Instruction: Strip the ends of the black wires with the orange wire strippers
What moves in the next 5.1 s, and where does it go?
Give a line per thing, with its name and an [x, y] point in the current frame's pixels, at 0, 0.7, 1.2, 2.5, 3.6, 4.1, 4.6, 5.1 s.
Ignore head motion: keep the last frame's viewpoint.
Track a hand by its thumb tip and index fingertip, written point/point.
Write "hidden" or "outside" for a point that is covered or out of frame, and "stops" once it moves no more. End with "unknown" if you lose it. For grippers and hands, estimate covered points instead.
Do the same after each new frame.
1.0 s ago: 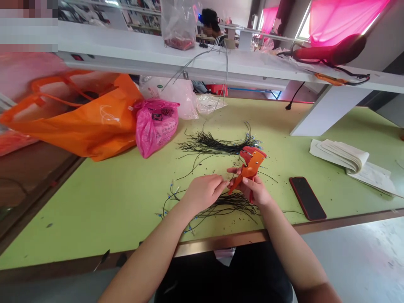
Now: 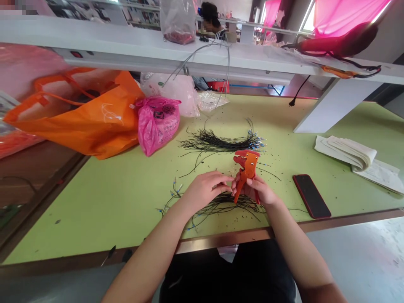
orange wire stripper: [247, 170] [250, 167] [242, 175] [243, 177] [244, 174] [248, 169] [301, 157] [248, 166]
black wire with blue tip: [221, 183] [225, 182] [211, 176] [211, 174] [208, 172] [200, 167] [153, 166] [195, 175]
left hand: [229, 184]/[233, 182] [231, 183]/[231, 184] [219, 171]/[221, 173] [217, 171]/[220, 172] [212, 167]/[213, 177] [198, 158]/[196, 169] [152, 142]/[153, 156] [192, 160]/[193, 174]
right hand: [247, 180]/[238, 181] [244, 180]/[241, 176] [247, 184]/[235, 189] [245, 186]/[237, 192] [246, 180]/[242, 193] [263, 173]/[244, 186] [307, 166]/[282, 169] [255, 175]/[238, 176]

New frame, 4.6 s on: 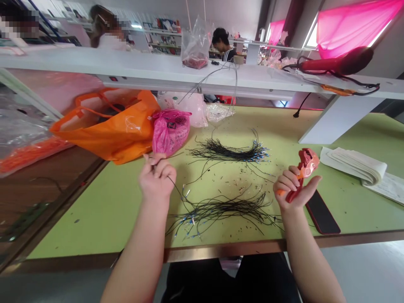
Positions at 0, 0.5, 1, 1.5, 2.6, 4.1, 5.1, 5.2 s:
orange wire stripper: [304, 169] [253, 177] [251, 175] [265, 170] [247, 179] [242, 182] stops
black wire with blue tip: [165, 174] [203, 184] [219, 196] [223, 200] [222, 201] [219, 197] [222, 200] [222, 200]
left hand: [166, 153]/[166, 166] [201, 170]/[200, 183] [237, 195]/[237, 201] [236, 195]/[233, 204] [240, 196]/[238, 201] [229, 188]/[225, 201] [234, 194]/[233, 204] [234, 194]/[235, 203]
right hand: [310, 178]/[286, 180] [259, 186]/[243, 186] [247, 187]/[242, 183] [252, 180]/[253, 177] [243, 193]/[235, 187] [246, 193]/[234, 193] [248, 189]/[237, 191] [247, 190]/[238, 193]

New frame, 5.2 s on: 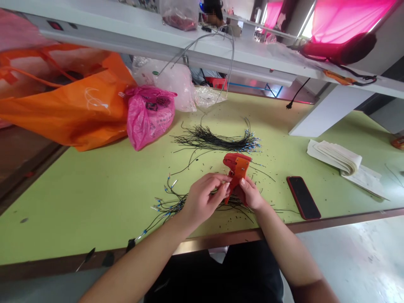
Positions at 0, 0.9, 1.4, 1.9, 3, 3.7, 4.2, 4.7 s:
orange wire stripper: [237, 171] [237, 172] [238, 172] [237, 174] [256, 164] [288, 161] [309, 167] [299, 165]
left hand: [225, 184]/[226, 193] [226, 184]/[228, 190] [226, 184]/[229, 189] [226, 184]/[230, 186] [235, 186]/[228, 193] [212, 189]/[202, 196] [223, 198]/[221, 195] [209, 175]/[210, 177]
right hand: [240, 180]/[229, 183] [239, 181]/[230, 191] [239, 182]/[232, 192] [238, 183]/[232, 193] [239, 176]/[240, 175] [271, 162]/[272, 161] [287, 163]/[289, 162] [280, 164]/[283, 162]

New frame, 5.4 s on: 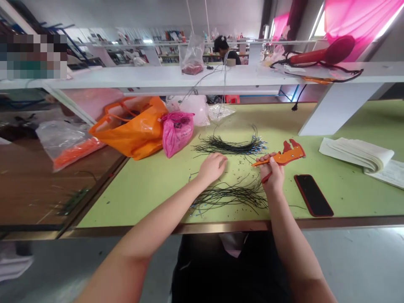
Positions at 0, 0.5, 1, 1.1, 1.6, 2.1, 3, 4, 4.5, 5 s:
orange wire stripper: [284, 157] [282, 157] [285, 158] [284, 157] [281, 158] [263, 155] [254, 161] [248, 163] [241, 169] [244, 168]
black wire with blue tip: hidden hidden hidden hidden [236, 145] [225, 170] [211, 198] [191, 156] [199, 159] [195, 160]
left hand: [226, 163]/[226, 162] [242, 153]/[240, 155] [238, 146]/[237, 148] [239, 148]/[238, 148] [241, 147]/[239, 146] [237, 165]/[237, 162] [222, 186]/[222, 185] [210, 150]/[210, 154] [213, 158]/[210, 160] [208, 157]/[206, 159]
right hand: [270, 159]/[273, 158] [270, 159]/[272, 157] [274, 158]/[275, 157] [273, 158]/[275, 157] [272, 158]/[273, 157] [261, 158]/[256, 158] [245, 171]/[244, 166] [246, 171]/[240, 170] [241, 179]/[233, 179] [245, 176]/[236, 178]

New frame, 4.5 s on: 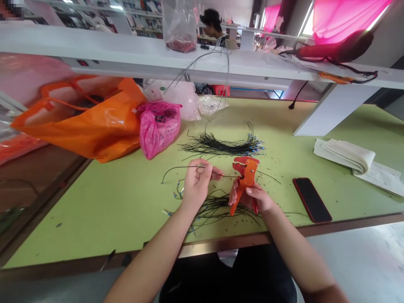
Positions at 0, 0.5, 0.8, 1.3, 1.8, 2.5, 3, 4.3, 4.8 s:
orange wire stripper: [246, 178] [249, 177] [248, 182] [252, 175] [246, 174] [266, 165] [305, 164] [329, 171] [324, 170]
black wire with blue tip: [194, 167] [190, 169] [187, 170] [182, 184] [190, 218] [200, 198] [213, 203] [226, 205] [218, 202]
left hand: [214, 166]/[207, 166] [208, 166]/[203, 166] [203, 166]/[198, 165] [217, 174]/[215, 172] [222, 183]/[229, 182] [233, 172]/[245, 177] [214, 193]/[223, 202] [234, 212]/[236, 213] [232, 202]/[231, 201]
right hand: [247, 190]/[235, 189] [252, 187]/[239, 188] [255, 189]/[240, 196] [258, 179]/[242, 183] [247, 184]/[235, 184] [255, 175]/[254, 168] [291, 166]/[291, 162] [313, 167]/[317, 165] [310, 168]/[313, 165]

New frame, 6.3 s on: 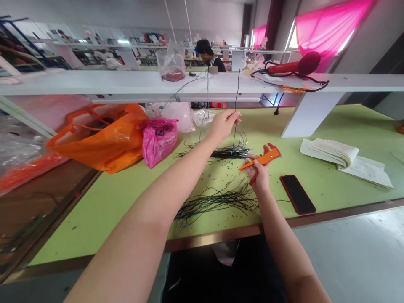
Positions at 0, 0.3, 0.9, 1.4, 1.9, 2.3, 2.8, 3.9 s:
orange wire stripper: [264, 158] [239, 159] [251, 158] [239, 163] [239, 163] [237, 166] [229, 174] [228, 175]
black wire with blue tip: [235, 114] [244, 120] [202, 138] [202, 176] [208, 175] [190, 170] [183, 172] [183, 172]
left hand: [238, 115]/[240, 119] [246, 122]/[248, 128] [202, 119]/[196, 133] [202, 178]/[201, 181] [216, 177]/[216, 177] [208, 169]/[211, 170] [206, 171]/[210, 170] [206, 171]/[210, 171]
right hand: [255, 161]/[255, 159] [234, 160]/[235, 157] [246, 157]/[245, 157] [233, 172]/[234, 163] [229, 172]/[232, 164] [235, 172]/[230, 174] [231, 181]/[224, 186] [227, 182]/[226, 189]

